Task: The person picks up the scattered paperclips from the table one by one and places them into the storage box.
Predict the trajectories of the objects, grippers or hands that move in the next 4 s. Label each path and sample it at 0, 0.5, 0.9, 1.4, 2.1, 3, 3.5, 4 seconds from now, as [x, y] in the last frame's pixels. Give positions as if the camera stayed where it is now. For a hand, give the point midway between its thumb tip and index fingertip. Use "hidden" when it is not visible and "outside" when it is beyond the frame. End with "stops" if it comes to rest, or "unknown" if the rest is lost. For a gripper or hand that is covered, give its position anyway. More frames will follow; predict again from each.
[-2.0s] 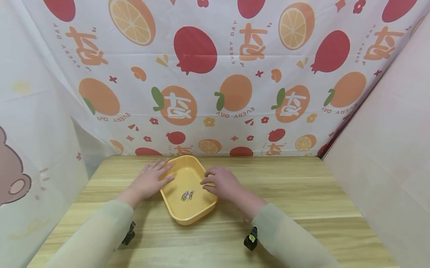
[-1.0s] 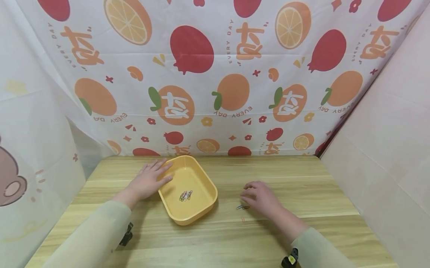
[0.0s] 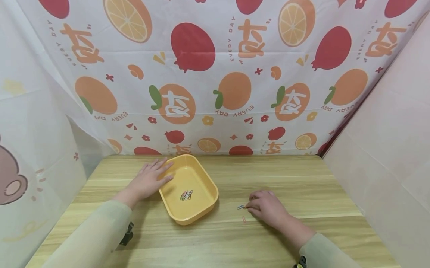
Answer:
red paperclip: [247, 208] [246, 206] [246, 206] [246, 204] [231, 190] [193, 188] [189, 195] [191, 196]
right hand: [236, 210] [236, 208] [237, 207] [236, 205] [221, 192] [183, 188] [178, 195] [178, 195]

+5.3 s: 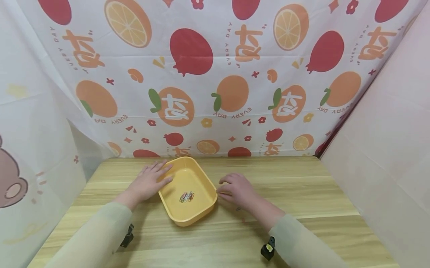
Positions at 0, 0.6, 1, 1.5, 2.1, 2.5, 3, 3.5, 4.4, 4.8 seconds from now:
blue paperclip: [239, 208] [239, 208] [239, 208] [239, 208] [239, 207] [239, 205] [237, 201] [229, 193] [193, 191] [188, 193]
right hand: [206, 194] [228, 206] [229, 211] [229, 211] [230, 209] [229, 208] [225, 203] [218, 196] [184, 191] [177, 193]

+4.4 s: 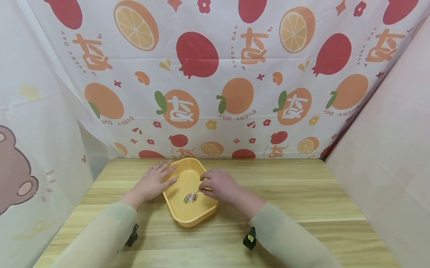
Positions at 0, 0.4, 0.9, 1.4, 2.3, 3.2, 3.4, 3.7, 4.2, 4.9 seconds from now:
right hand: [189, 193] [181, 194] [180, 193] [182, 192] [205, 195] [230, 219] [233, 221] [235, 225] stops

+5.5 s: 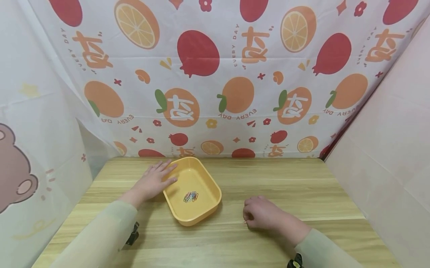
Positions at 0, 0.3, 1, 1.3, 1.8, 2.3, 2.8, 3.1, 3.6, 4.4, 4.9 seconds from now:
pinkish-red paperclip: [246, 222] [246, 222] [246, 221] [247, 222] [246, 225] [247, 222] [244, 212] [238, 202] [224, 192] [203, 192] [195, 196]
right hand: [238, 224] [239, 223] [239, 224] [238, 225] [237, 226] [237, 222] [233, 213] [227, 203] [213, 194] [194, 193] [185, 196]

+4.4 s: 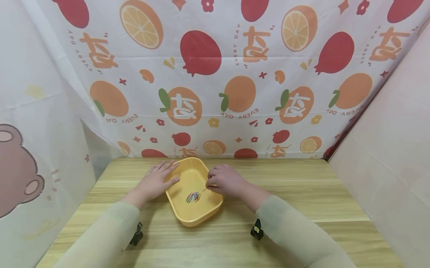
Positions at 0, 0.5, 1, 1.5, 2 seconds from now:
pinkish-red paperclip: [204, 190] [196, 193] stops
right hand: [195, 190] [187, 194] [184, 195] [181, 193] [179, 184]

